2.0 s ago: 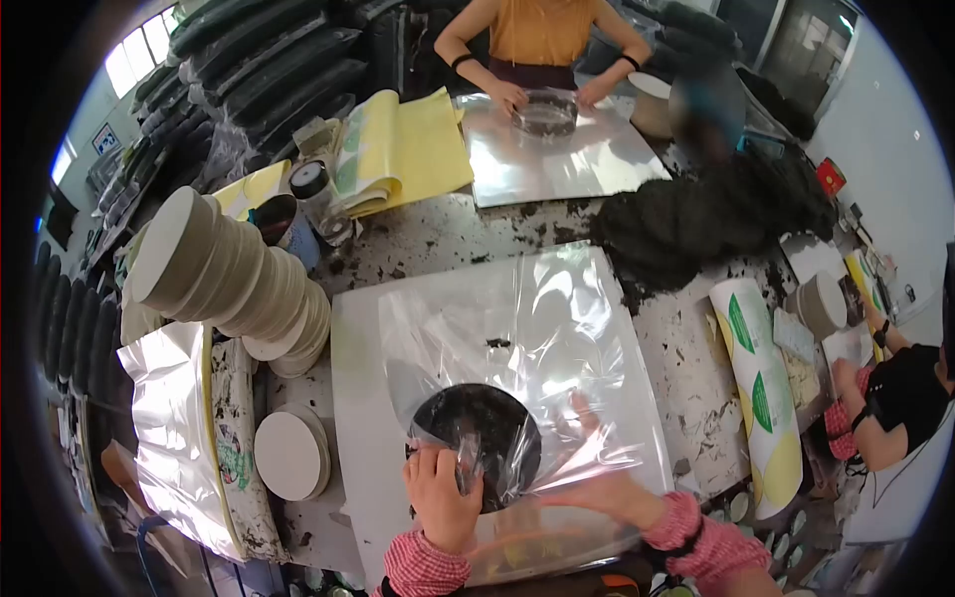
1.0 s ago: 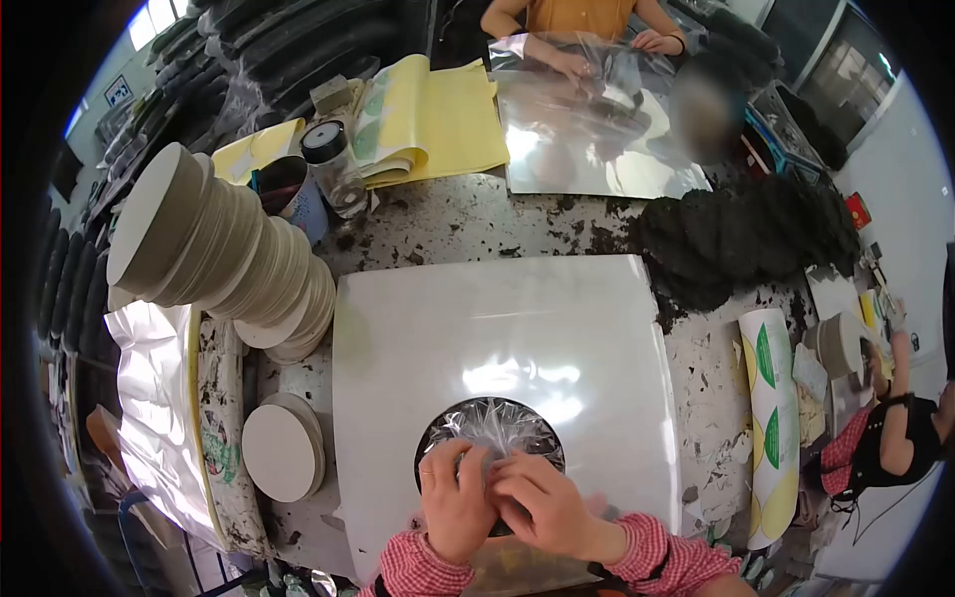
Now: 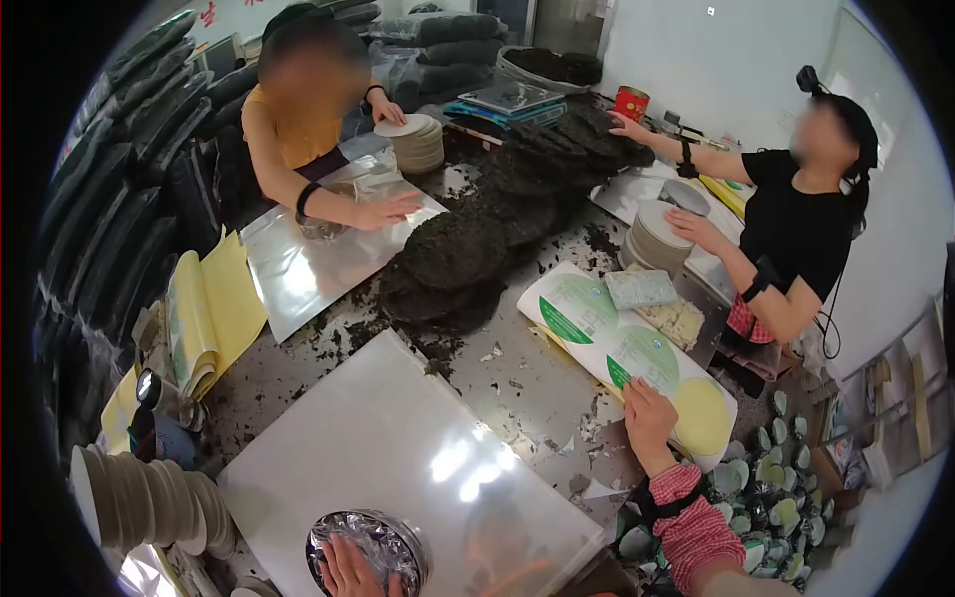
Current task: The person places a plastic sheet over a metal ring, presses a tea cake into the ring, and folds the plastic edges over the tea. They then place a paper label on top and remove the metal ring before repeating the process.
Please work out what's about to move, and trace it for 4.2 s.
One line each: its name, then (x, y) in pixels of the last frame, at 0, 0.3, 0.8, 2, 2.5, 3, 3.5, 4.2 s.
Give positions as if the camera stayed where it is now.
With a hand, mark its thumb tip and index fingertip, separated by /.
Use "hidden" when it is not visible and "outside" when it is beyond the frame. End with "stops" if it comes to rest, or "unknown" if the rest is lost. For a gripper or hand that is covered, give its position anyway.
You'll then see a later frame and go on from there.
metal ring: (367, 557) (367, 557) (367, 557) (390, 575) (413, 579) (406, 593) outside (358, 546)
clear plastic sheet: (370, 551) (369, 556) (323, 572) (310, 582) hidden hidden hidden hidden
dark round tea cake: (367, 557) (364, 561) (322, 576) (343, 579) outside hidden hidden hidden
round green paper label: (643, 363) (709, 340) (358, 569) (348, 578) outside hidden hidden hidden
clear plastic sheet: (403, 478) (403, 478) (403, 478) (403, 478) (403, 478) (409, 495) (397, 506) (375, 520)
left hand: (397, 573)/(348, 540) (396, 574)/(345, 540) (396, 576)/(365, 548) outside outside outside outside outside
right hand: (629, 397)/(629, 387) (745, 351)/(745, 346) outside/(373, 545) (408, 544)/(390, 530) (427, 548)/(415, 533) outside outside outside

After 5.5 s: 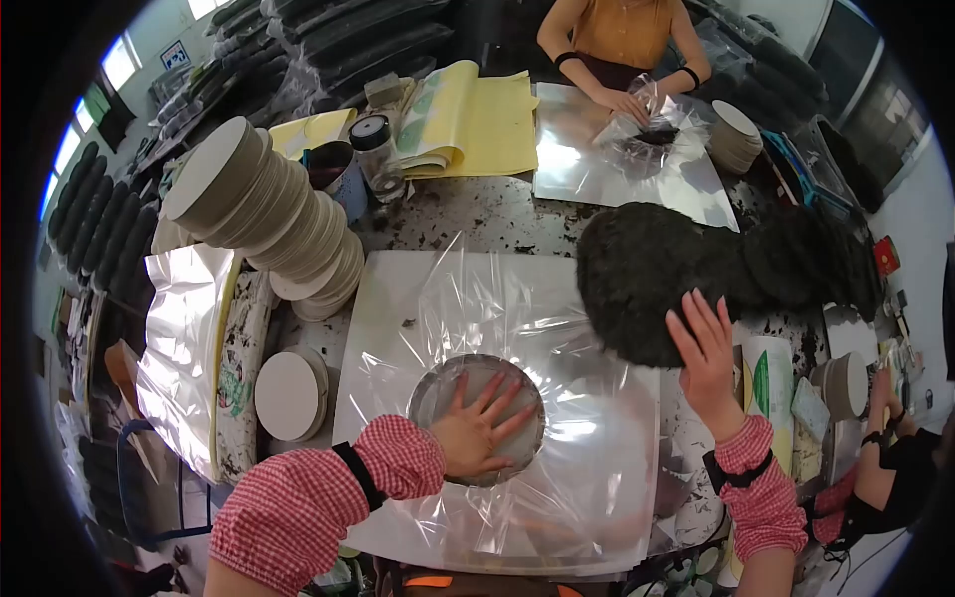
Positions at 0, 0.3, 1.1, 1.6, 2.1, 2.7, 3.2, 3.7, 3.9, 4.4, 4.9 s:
clear plastic sheet: (492, 410) (488, 411) (488, 411) (488, 411) (488, 411) (516, 406) (478, 384) (481, 415) (479, 406) (476, 419) (477, 416)
dark round tea cake: (654, 284) (489, 422) (477, 422) stops
label backing sheet: (770, 403) (770, 403) (770, 403) (770, 403) (770, 403) (770, 403) (770, 403) (770, 403) (770, 403) (770, 403) (780, 451)
left hand: (510, 460)/(531, 408) (438, 396)/(442, 356) (443, 408)/(449, 371) (458, 429)/(463, 386) (412, 454)/(404, 450) (450, 477)/(444, 448) (491, 443)/(483, 396) (479, 446)/(465, 419) (476, 434)/(464, 399) (502, 455)/(494, 390) (497, 459)/(489, 394)
right hand: (684, 343)/(667, 315) (550, 468)/(518, 457) (479, 466)/(490, 416) (488, 426)/(488, 386) (529, 465)/(541, 445) (529, 497)/(571, 414) (503, 432)/(490, 413) (501, 415)/(491, 413) (476, 430)/(477, 420) (575, 424)/(573, 418) (752, 394)/(755, 390)

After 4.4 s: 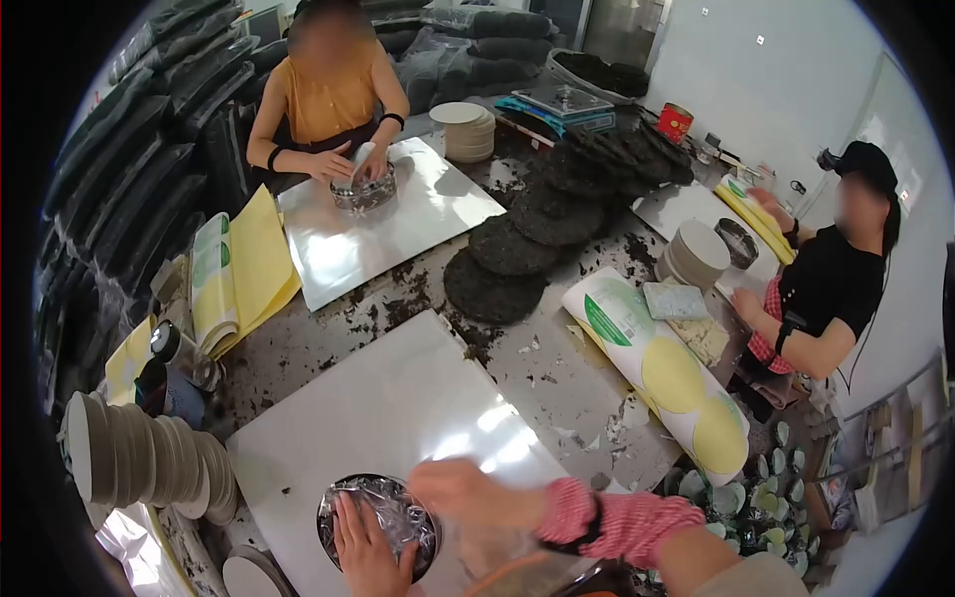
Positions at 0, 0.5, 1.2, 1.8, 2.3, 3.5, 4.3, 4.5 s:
metal ring: (378, 530) (378, 530) (378, 530) (378, 530) (366, 553) (407, 575) (369, 519) (367, 522)
clear plastic sheet: (382, 524) (382, 520) (338, 527) (383, 522) (347, 553) hidden hidden hidden
dark round tea cake: (378, 530) (377, 532) (333, 543) (366, 530) (366, 556) hidden hidden hidden
round green paper label: (615, 313) (613, 313) (374, 532) (367, 527) (370, 545) hidden hidden hidden
clear plastic sheet: (403, 463) (403, 463) (403, 463) (403, 463) (403, 463) (408, 494) (401, 497) (401, 497)
label backing sheet: (660, 373) (660, 363) (565, 439) stops
left hand: (411, 542)/(363, 499) (413, 547)/(362, 505) (413, 544)/(382, 509) (359, 553)/(323, 524) (426, 549)/(389, 517) outside outside outside
right hand: (438, 486)/(434, 483) (600, 338)/(601, 332) (429, 560)/(421, 540) (362, 561)/(327, 517) (363, 522)/(344, 509) outside/(467, 586) (433, 574)/(424, 543) (489, 595)/(477, 580)

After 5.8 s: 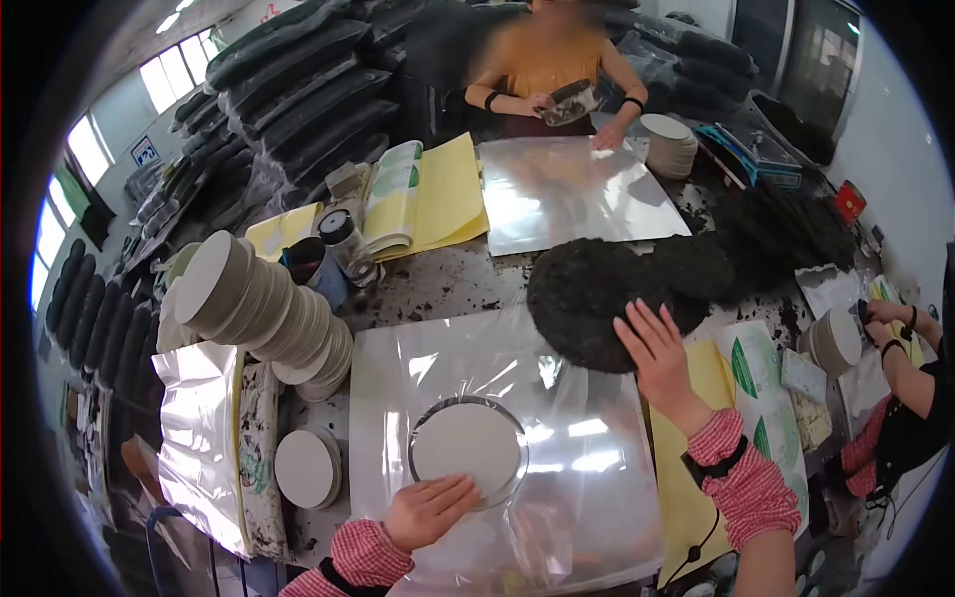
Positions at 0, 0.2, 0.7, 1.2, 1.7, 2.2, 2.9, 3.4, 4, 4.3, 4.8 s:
clear plastic sheet: (500, 448) (496, 451) (489, 449) (489, 449) (489, 449) (489, 449) (489, 449) (489, 449) (486, 454) (478, 447) (487, 436)
dark round tea cake: (600, 304) (545, 324) (472, 449) (472, 449) (480, 452) (481, 455) (474, 451) (473, 455) (474, 458) (474, 459) (476, 471)
left hand: (463, 511)/(470, 489) (490, 493)/(505, 445) (382, 415)/(392, 397) (395, 415)/(395, 418) (418, 430)/(408, 419) (440, 439)/(430, 415) (471, 505)/(461, 480) (473, 487)/(464, 471) (373, 403)/(361, 384) (379, 456)/(357, 424) (443, 519)/(418, 463)
right hand: (643, 352)/(619, 320) (602, 371)/(572, 344) (525, 478)/(489, 464) (522, 482)/(485, 468) (481, 455)/(471, 443) (484, 488)/(487, 443) (487, 474)/(474, 434) (495, 480)/(504, 469) (467, 489)/(443, 448) (460, 494)/(435, 455) (449, 508)/(439, 460)

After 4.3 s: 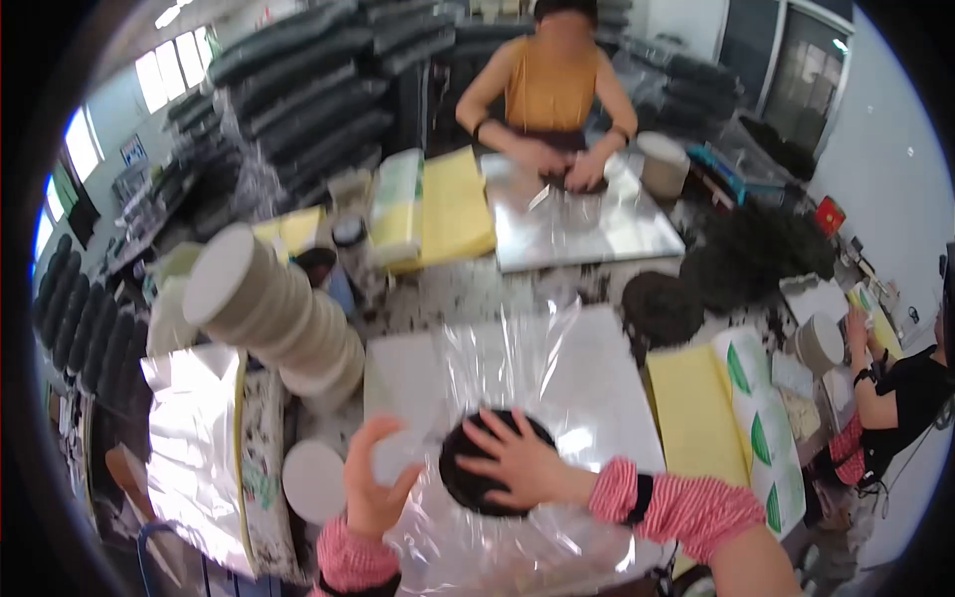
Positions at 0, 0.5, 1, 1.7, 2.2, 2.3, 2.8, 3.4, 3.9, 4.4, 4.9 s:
clear plastic sheet: (510, 448) (508, 440) (541, 454) (514, 440) (506, 457) (505, 460) (512, 470) (519, 467) (517, 468) (514, 467) (530, 429)
dark round tea cake: (498, 463) (504, 473) (508, 477) (507, 474) (506, 471) (505, 474) (510, 475) (516, 471) (515, 471) (508, 471) (507, 469)
round green paper label: (782, 503) (782, 503) (782, 503) (782, 503) (782, 503) (782, 503) (782, 503) (787, 493) (787, 490) (726, 445) (500, 473)
left hand: (413, 462)/(391, 430) (468, 524)/(443, 469) (524, 522)/(498, 508) (527, 481)/(511, 460) (508, 483)/(501, 461) (514, 490)/(498, 452) (529, 497)/(506, 443) (523, 488)/(507, 436) (525, 490)/(507, 438) (535, 491)/(520, 442) (530, 495)/(522, 450)
right hand: (489, 497)/(462, 460) (481, 511)/(468, 464) (637, 488)/(637, 465) (557, 463)/(560, 432) (505, 482)/(509, 474) (510, 477)/(514, 467) (631, 468)/(632, 461) (769, 515)/(775, 508) (775, 506)/(780, 511) (707, 472)/(726, 437) (503, 494)/(510, 432)

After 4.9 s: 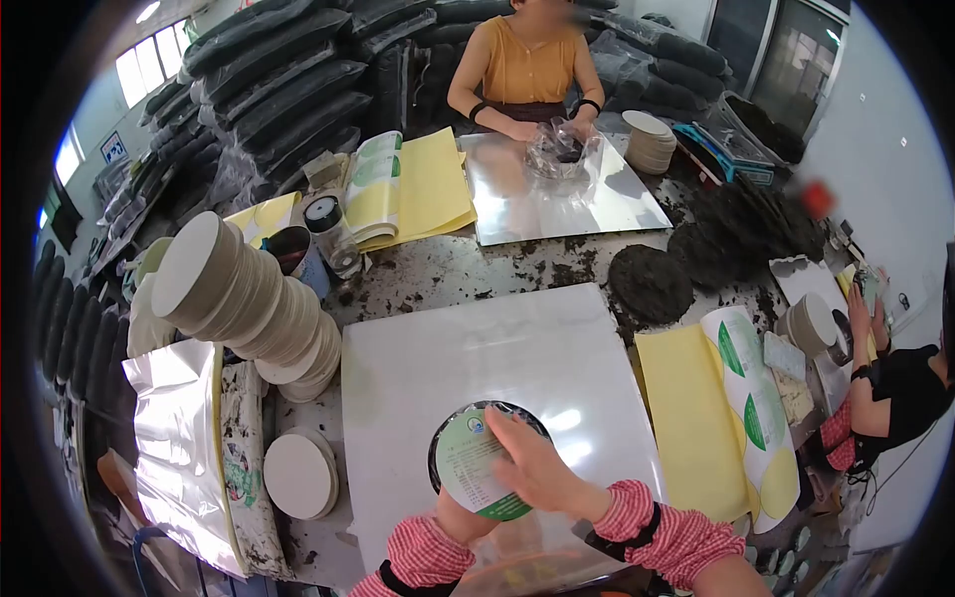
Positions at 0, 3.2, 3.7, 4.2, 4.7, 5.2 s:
clear plastic sheet: (495, 418) (495, 418) (495, 418) (495, 418) (496, 445) (476, 428)
round cardboard disc: (298, 476) (296, 475) (298, 472) (466, 449) (481, 448) hidden
dark round tea cake: (649, 285) (649, 285) (647, 286) (645, 286) (548, 324) (499, 471)
left hand: (516, 486)/(506, 438) (323, 507)/(292, 473) (324, 505)/(303, 480) (443, 503)/(454, 484) (521, 479)/(525, 430) (432, 495)/(397, 448)
right hand: (487, 486)/(493, 420) outside/(600, 578) (660, 276)/(675, 260) (669, 285)/(679, 282) (602, 314)/(599, 286) (539, 498)/(578, 416)

